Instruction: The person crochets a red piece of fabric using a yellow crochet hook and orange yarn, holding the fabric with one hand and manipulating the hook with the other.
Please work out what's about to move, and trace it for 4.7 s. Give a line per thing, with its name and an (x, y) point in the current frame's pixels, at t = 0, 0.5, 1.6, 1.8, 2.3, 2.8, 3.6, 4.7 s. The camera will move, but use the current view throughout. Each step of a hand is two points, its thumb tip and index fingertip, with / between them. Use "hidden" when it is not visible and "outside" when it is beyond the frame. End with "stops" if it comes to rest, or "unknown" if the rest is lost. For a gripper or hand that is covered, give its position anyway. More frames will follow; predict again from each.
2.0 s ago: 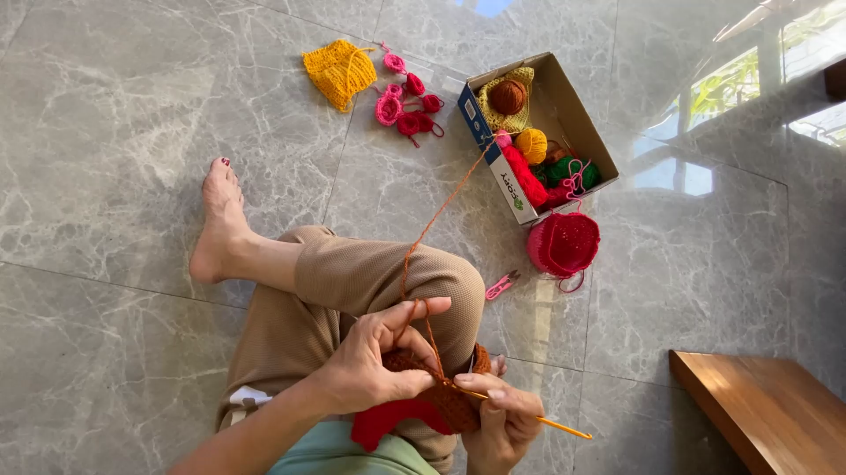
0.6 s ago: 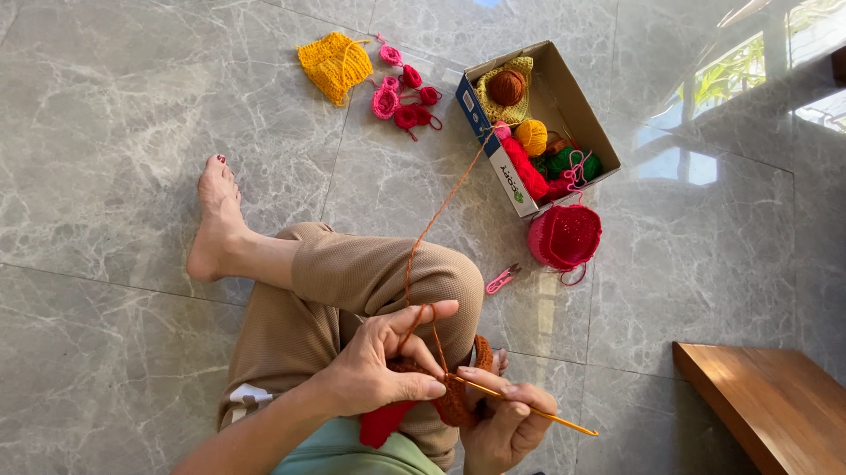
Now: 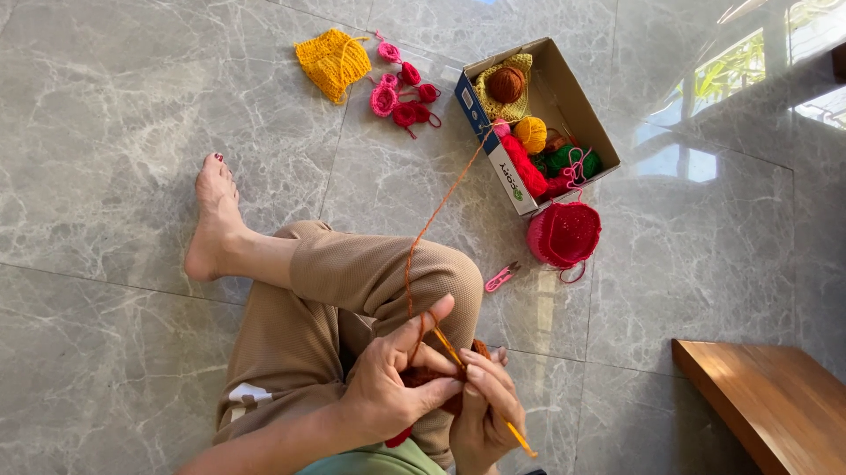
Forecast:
yellow crochet hook: (485, 391) (521, 412) (489, 397) (498, 402) (516, 381) (468, 403) (520, 396) (491, 405)
red and rust-orange crocheted piece: (430, 387) (427, 392) (430, 379) (441, 375) (425, 401) (438, 379) (444, 399) (430, 384)
left hand: (455, 388)/(450, 301) (431, 388)/(458, 324) (452, 390)/(468, 320) (445, 391)/(456, 305) (434, 396)/(462, 328) (442, 398)/(454, 309) (436, 396)/(448, 383) (454, 406)/(447, 281)
right hand: (473, 382)/(473, 377) (521, 419)/(513, 402) (479, 382)/(477, 378) (497, 402)/(499, 392) (535, 384)/(511, 379) (464, 404)/(467, 406) (533, 400)/(512, 390) (485, 417)/(488, 398)

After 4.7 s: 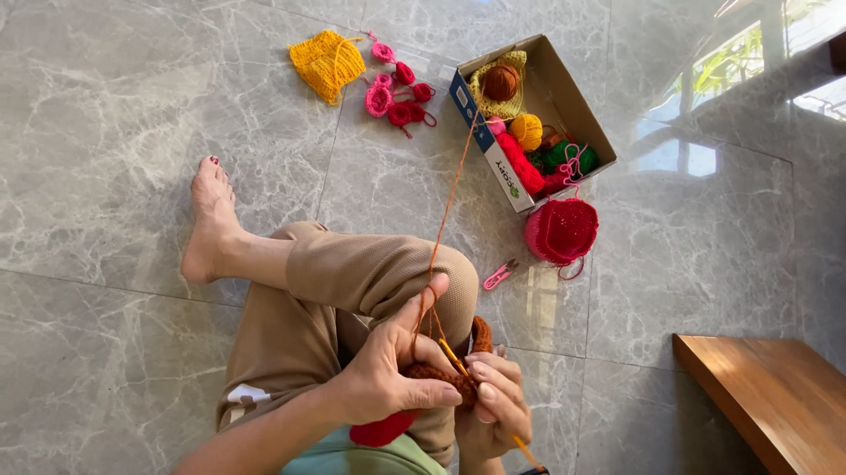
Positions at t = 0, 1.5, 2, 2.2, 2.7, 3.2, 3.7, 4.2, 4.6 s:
yellow crochet hook: (489, 402) (478, 403) (526, 401) (521, 401) (493, 404) (513, 400) (527, 403) (517, 390) (513, 383)
red and rust-orange crocheted piece: (428, 383) (425, 385) (418, 399) (427, 382) (439, 386) (426, 409) (413, 406) (439, 388) (441, 392)
left hand: (451, 404)/(444, 280) (447, 404)/(453, 299) (421, 395)/(459, 334) (456, 401)/(466, 312) (467, 401)/(460, 312) (451, 389)/(478, 333) (428, 383)/(461, 349) (433, 385)/(457, 303) (454, 391)/(469, 302)
right hand: (483, 415)/(487, 396) (471, 422)/(477, 399) (547, 412)/(522, 399) (538, 414)/(518, 395) (482, 400)/(483, 384) (522, 416)/(502, 389) (547, 414)/(522, 396) (512, 388)/(504, 378) (521, 402)/(519, 378)

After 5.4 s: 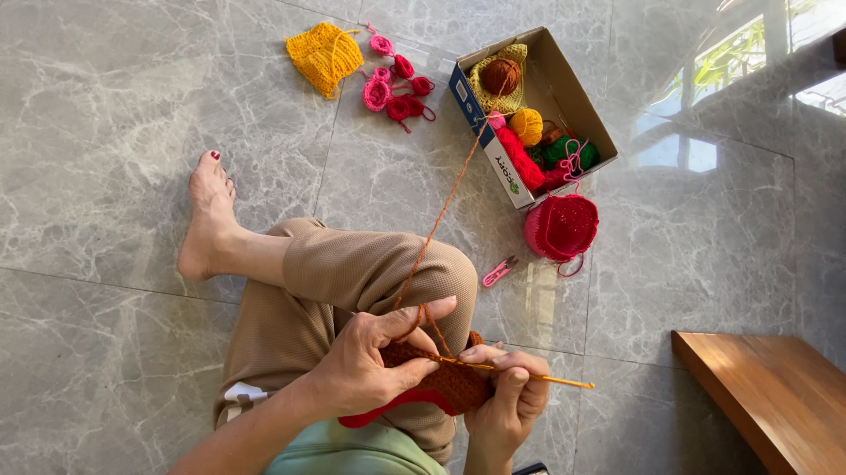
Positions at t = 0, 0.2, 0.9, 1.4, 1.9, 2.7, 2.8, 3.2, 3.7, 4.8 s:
yellow crochet hook: (514, 372) (512, 383) (522, 397) (480, 393) (516, 373) (502, 411) (508, 406) (509, 388) (477, 394) (512, 403)
red and rust-orange crocheted piece: (436, 388) (439, 385) (421, 374) (425, 391) (417, 380) (432, 405) (429, 399) (448, 395) (413, 394) (413, 389)
left hand: (431, 370)/(452, 306) (430, 366)/(451, 307) (433, 373)/(451, 326) (454, 382)/(460, 301) (436, 368)/(456, 336) (418, 366)/(442, 296) (433, 329)/(439, 292) (450, 441)/(457, 290) (449, 389)/(442, 275) (433, 383)/(463, 312)
right hand: (523, 374)/(504, 364) (506, 376)/(494, 371) (535, 406)/(513, 388) (474, 388)/(474, 379) (536, 382)/(511, 370) (523, 411)/(497, 409) (527, 405)/(503, 403) (527, 397)/(501, 381) (472, 410)/(471, 385) (512, 416)/(501, 389)

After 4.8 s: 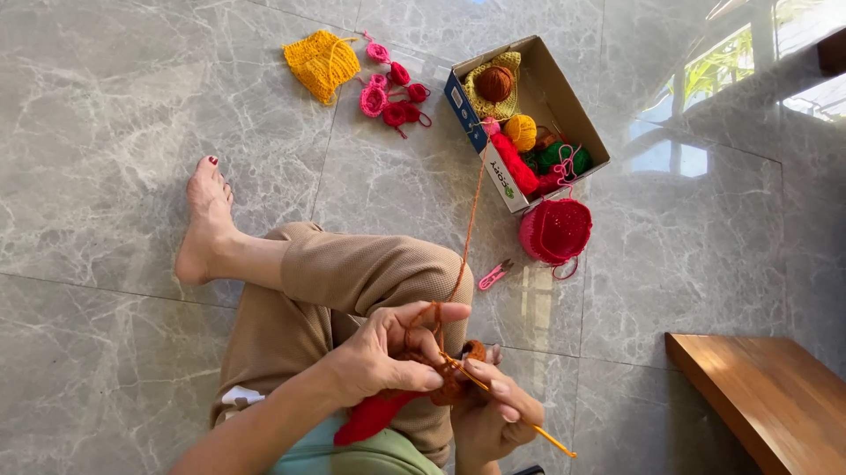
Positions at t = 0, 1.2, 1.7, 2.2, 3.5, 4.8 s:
yellow crochet hook: (510, 406) (479, 445) (526, 359) (519, 363) (475, 388) (480, 377)
red and rust-orange crocheted piece: (412, 393) (424, 424) (431, 379) (435, 384) (420, 396) (412, 413)
left hand: (432, 386)/(462, 316) (398, 356)/(398, 334) (424, 343)/(453, 308) (450, 373)/(463, 300) (444, 376)/(458, 316) (452, 380)/(435, 273)
right hand: (511, 419)/(500, 392) (489, 460)/(469, 457) (525, 355)/(513, 350) (528, 373)/(516, 355) (468, 383)/(469, 378) (469, 371)/(470, 363)

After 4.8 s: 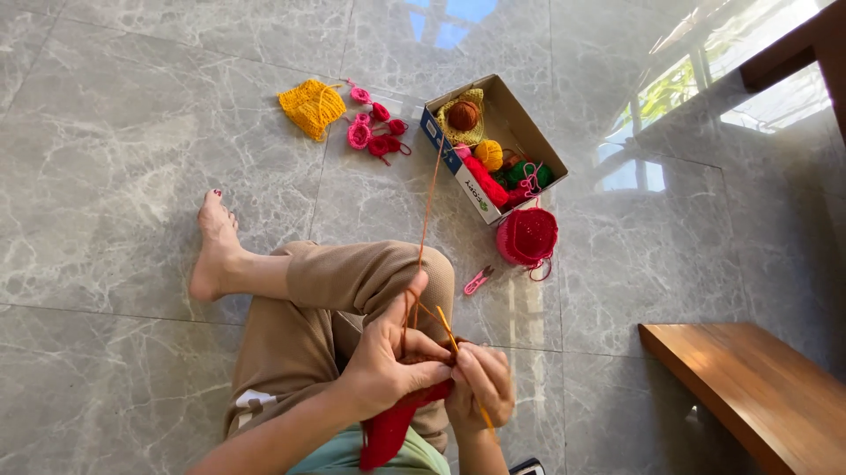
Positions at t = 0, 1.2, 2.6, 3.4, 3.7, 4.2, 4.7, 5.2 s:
yellow crochet hook: (467, 371) (471, 392) (495, 386) (507, 380) (496, 406) (476, 402) (516, 393) (482, 410)
red and rust-orange crocheted piece: (407, 406) (403, 412) (412, 411) (412, 406) (428, 397) (403, 412) (399, 405) (404, 419)
left hand: (441, 371)/(422, 280) (440, 384)/(436, 296) (437, 395)/(456, 323) (415, 383)/(439, 357) (416, 380)/(437, 346) (432, 388)/(451, 324) (429, 383)/(439, 317) (443, 385)/(434, 292)
right hand: (457, 366)/(457, 359) (466, 394)/(464, 381) (499, 391)/(489, 378) (514, 382)/(493, 376) (483, 399)/(480, 390) (473, 406)/(469, 390) (529, 403)/(506, 387) (469, 387)/(465, 379)

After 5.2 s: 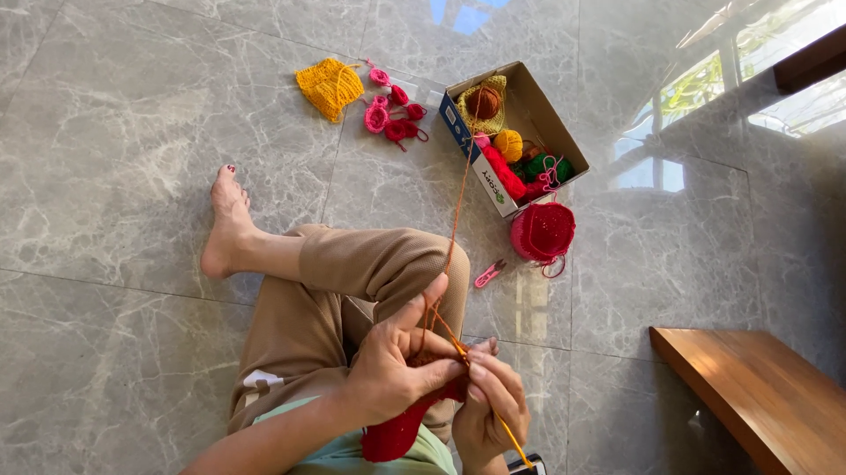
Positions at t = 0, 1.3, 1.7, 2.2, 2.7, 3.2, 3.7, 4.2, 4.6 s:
yellow crochet hook: (492, 402) (505, 383) (526, 392) (489, 393) (494, 398) (507, 362) (511, 379) (503, 388) (472, 391)
red and rust-orange crocheted piece: (414, 409) (415, 400) (405, 399) (411, 404) (421, 385) (418, 397) (434, 388) (440, 396) (416, 406)
left hand: (454, 376)/(446, 284) (450, 377)/(462, 304) (433, 383)/(461, 325) (444, 384)/(466, 319) (439, 375)/(443, 285) (433, 384)/(454, 313) (429, 376)/(453, 324) (427, 372)/(459, 332) (446, 382)/(459, 310)
right hand: (479, 380)/(475, 371) (506, 395)/(496, 372) (537, 403)/(515, 385) (491, 392)/(478, 380) (482, 376)/(479, 370) (526, 367)/(502, 360) (517, 379)/(500, 373) (492, 380)/(485, 375) (464, 386)/(468, 381)

